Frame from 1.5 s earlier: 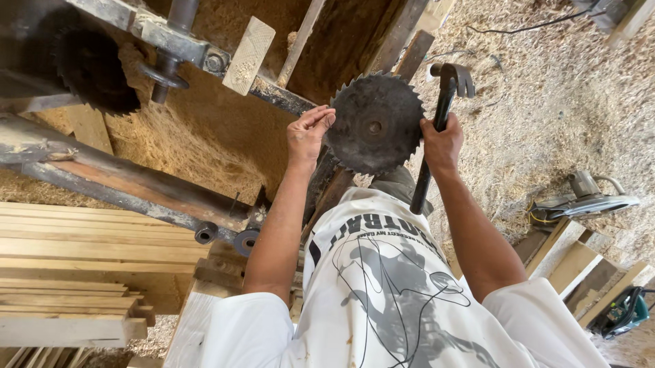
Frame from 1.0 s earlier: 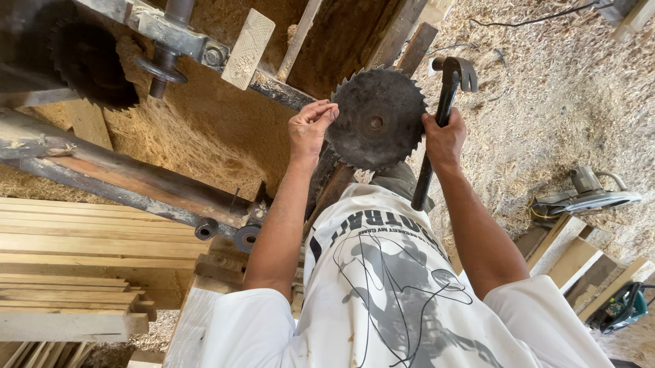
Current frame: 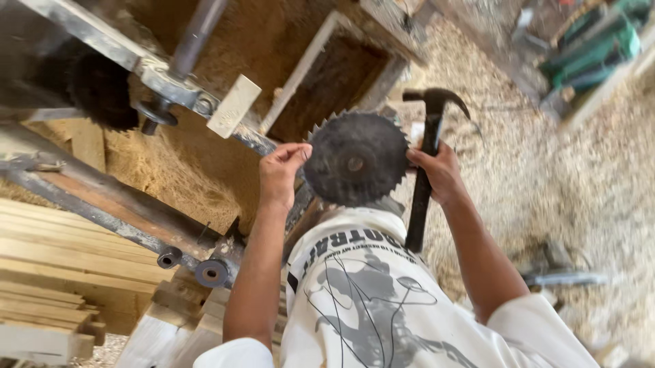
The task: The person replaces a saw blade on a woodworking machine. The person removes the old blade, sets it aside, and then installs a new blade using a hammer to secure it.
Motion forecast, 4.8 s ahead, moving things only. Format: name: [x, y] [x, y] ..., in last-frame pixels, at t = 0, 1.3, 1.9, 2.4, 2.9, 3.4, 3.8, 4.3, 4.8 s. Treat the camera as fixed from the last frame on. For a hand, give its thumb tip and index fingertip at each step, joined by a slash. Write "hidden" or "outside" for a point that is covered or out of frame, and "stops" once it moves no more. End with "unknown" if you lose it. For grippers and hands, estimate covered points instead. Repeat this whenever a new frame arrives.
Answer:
circular saw blade: [356, 159] [388, 158] [377, 177] [373, 178] [379, 177] [378, 182] [369, 182] [401, 179] [414, 189]
black claw hammer: [428, 153] [461, 155] [440, 203] [433, 206] [436, 207] [432, 217] [426, 214] [442, 233] [441, 252]
left hand: [307, 150]/[307, 146] [227, 150]/[230, 142] [196, 103]/[198, 106] [195, 102]/[201, 104] [128, 85]/[133, 80] [144, 70]/[143, 59] [147, 73]/[135, 55] [113, 69]/[113, 60] [70, 61]/[64, 50]
right hand: [407, 150]/[415, 146] [436, 152]/[449, 150] [418, 197]/[425, 197] [412, 199]/[419, 203] [418, 202]/[424, 205] [414, 208]/[421, 215] [406, 207]/[412, 212] [443, 203]/[456, 202] [458, 216]/[465, 215]

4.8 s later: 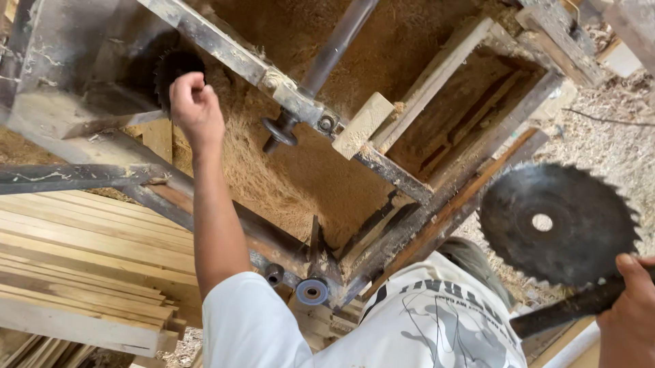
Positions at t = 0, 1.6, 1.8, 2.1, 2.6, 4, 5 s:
circular saw blade: [553, 223] hidden [506, 193] [534, 191] [568, 229] [472, 218] [467, 216]
black claw hammer: [594, 301] hidden [615, 134] [617, 157] outside [521, 249] [518, 248]
left hand: [205, 79]/[203, 68] [308, 42]/[303, 46] [304, 49]/[304, 52] [290, 2]/outside [250, 73]/[231, 53] [464, 228]/[475, 213] [460, 222]/[469, 210]

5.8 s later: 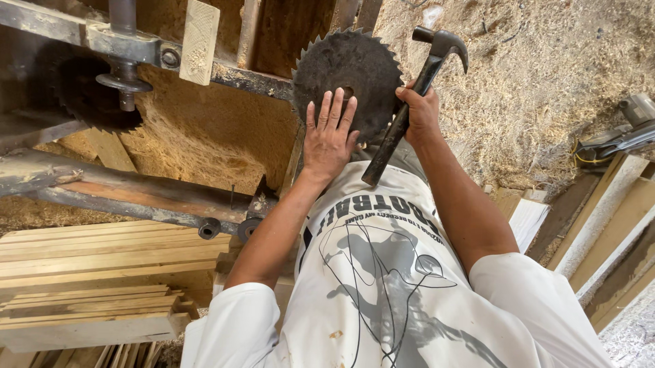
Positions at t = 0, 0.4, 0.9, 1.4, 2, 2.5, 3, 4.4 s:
black claw hammer: [411, 97] [412, 94] [413, 92] [445, 97] [390, 108] [391, 109] [392, 108] outside
left hand: [360, 130]/[355, 93] [364, 133]/[354, 94] [365, 133]/[353, 94] [365, 132]/[353, 96] [368, 131]/[355, 92] [370, 131]/[352, 91] [370, 131]/[353, 93] [356, 106]/[353, 89]
right hand: [393, 81]/[407, 76] [392, 83]/[407, 74] [391, 78]/[407, 70] [429, 90]/[433, 94] [385, 120]/[398, 120] [386, 118]/[399, 123] [387, 118]/[399, 121] [404, 24]/[415, 22]

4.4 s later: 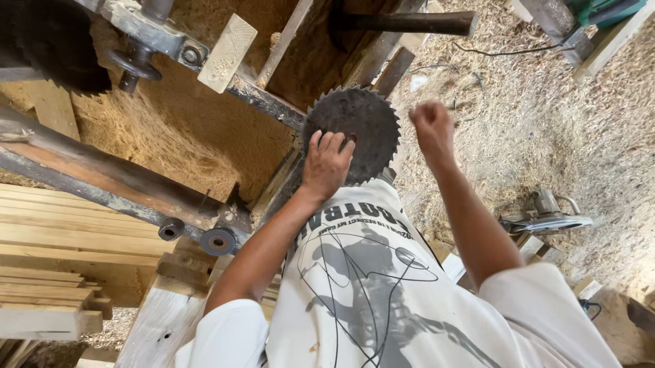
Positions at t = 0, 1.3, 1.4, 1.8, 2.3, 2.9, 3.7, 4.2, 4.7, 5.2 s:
circular saw blade: [352, 135] [297, 97] [261, 79] [177, 54] [184, 54] [181, 48] [192, 35] [202, 24] stops
left hand: [350, 156]/[352, 141] [258, 142]/[258, 141] [217, 129]/[215, 129] [130, 95]/[128, 101] [123, 95]/[131, 99] [116, 102]/[126, 99] [123, 86]/[106, 75] [129, 69]/[109, 59] [134, 64]/[115, 52] [129, 63]/[105, 53]
right hand: [408, 105]/[416, 105] [310, 126]/[302, 116] [250, 109]/[244, 104] [101, 79]/[106, 82] [101, 83]/[104, 81] [102, 74]/[106, 74] [111, 55]/[116, 56] [118, 37]/[123, 38] [117, 39]/[121, 40] [109, 41]/[116, 42]

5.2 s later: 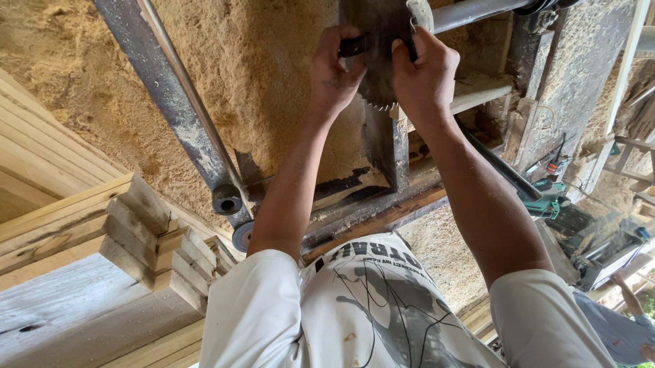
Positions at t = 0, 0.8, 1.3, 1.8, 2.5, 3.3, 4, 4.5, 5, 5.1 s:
circular saw blade: [376, 46] [383, 46] [383, 47] [382, 48] [383, 46] [380, 61] stops
round metal flange washer: [243, 236] [243, 236] [243, 236] [243, 236] [243, 236] [243, 236] [243, 236] [243, 236] [275, 228] [284, 221]
dark metal arbor nut: [226, 200] [226, 200] [226, 200] [226, 200] [226, 200] [226, 200] hidden hidden [268, 263] [282, 260]
left hand: [361, 45]/[364, 26] [368, 48]/[368, 29] [369, 49]/[369, 24] [369, 49]/[366, 29] [370, 46]/[367, 26] [276, 87]/[261, 57] [245, 202]/[227, 174] [217, 232]/[206, 236] [271, 242]/[267, 241] [284, 233]/[281, 233]
right hand: [399, 38]/[398, 41] [399, 40]/[398, 40] [400, 41]/[398, 41] [401, 43]/[398, 38] [401, 40]/[397, 41] [475, 120]/[466, 112] [420, 207]/[417, 205] [412, 219]/[409, 215] [318, 247]/[310, 224] [309, 238]/[304, 220]

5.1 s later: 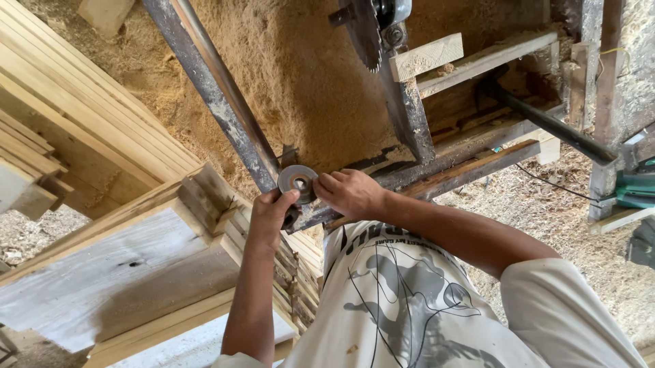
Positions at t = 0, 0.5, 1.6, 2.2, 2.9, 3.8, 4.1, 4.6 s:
round metal flange washer: [298, 184] [307, 148] [324, 17] [331, 19] [352, 8] stops
dark metal arbor nut: [291, 215] [302, 178] [317, 48] [325, 56] [343, 56] [319, 26] [322, 20] [322, 26]
left hand: [295, 192]/[296, 195] [303, 151]/[303, 131] outside/[327, 13] [327, 9]/[332, 25] [350, 6]/[352, 24] [336, 42]/outside [340, 34]/outside [319, 0]/[324, 6]
right hand: [322, 201]/[315, 182] [322, 168]/[333, 165] [409, 169]/[411, 159] [411, 168]/[412, 159] [410, 167]/[412, 158] [412, 174]/[414, 166] [413, 178]/[417, 168] [411, 173]/[414, 164]

